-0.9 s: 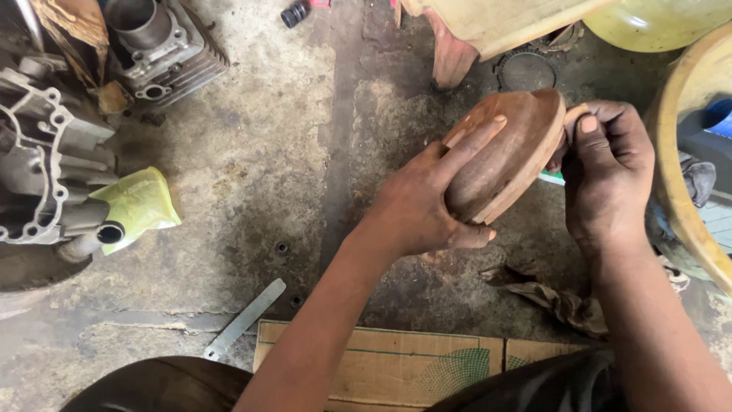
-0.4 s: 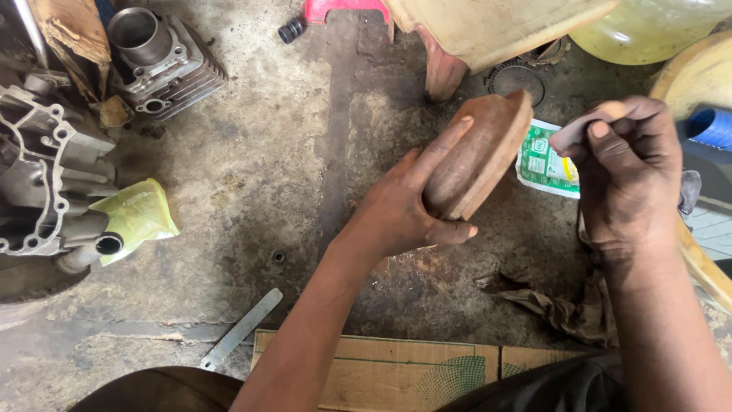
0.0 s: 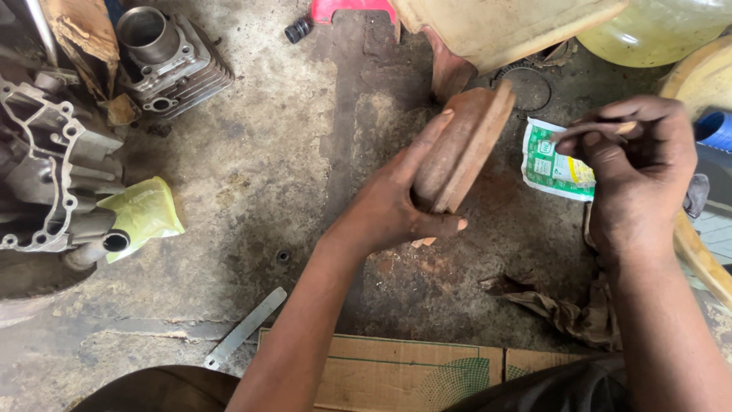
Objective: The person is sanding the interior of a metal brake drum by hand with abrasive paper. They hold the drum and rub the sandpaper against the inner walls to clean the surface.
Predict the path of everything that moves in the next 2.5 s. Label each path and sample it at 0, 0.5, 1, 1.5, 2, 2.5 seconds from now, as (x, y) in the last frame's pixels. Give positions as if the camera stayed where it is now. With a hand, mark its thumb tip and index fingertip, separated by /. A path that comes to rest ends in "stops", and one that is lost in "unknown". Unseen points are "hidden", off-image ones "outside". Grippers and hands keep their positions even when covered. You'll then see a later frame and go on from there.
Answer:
rusty metal brake drum: (464, 149) (481, 155) (484, 159) (489, 163) stops
folded piece of sandpaper: (592, 129) (562, 140) (549, 142) (537, 168) (534, 174) (548, 147)
left hand: (464, 236)/(449, 110) (469, 246)/(467, 119) (469, 248)/(470, 123) (470, 255)/(479, 128) (458, 258)/(479, 133) (458, 258)/(477, 135)
right hand: (592, 133)/(613, 115) (565, 138)/(581, 134) (543, 143)/(552, 141) (526, 166)/(535, 165) (529, 171)/(537, 176) (537, 152)/(551, 167)

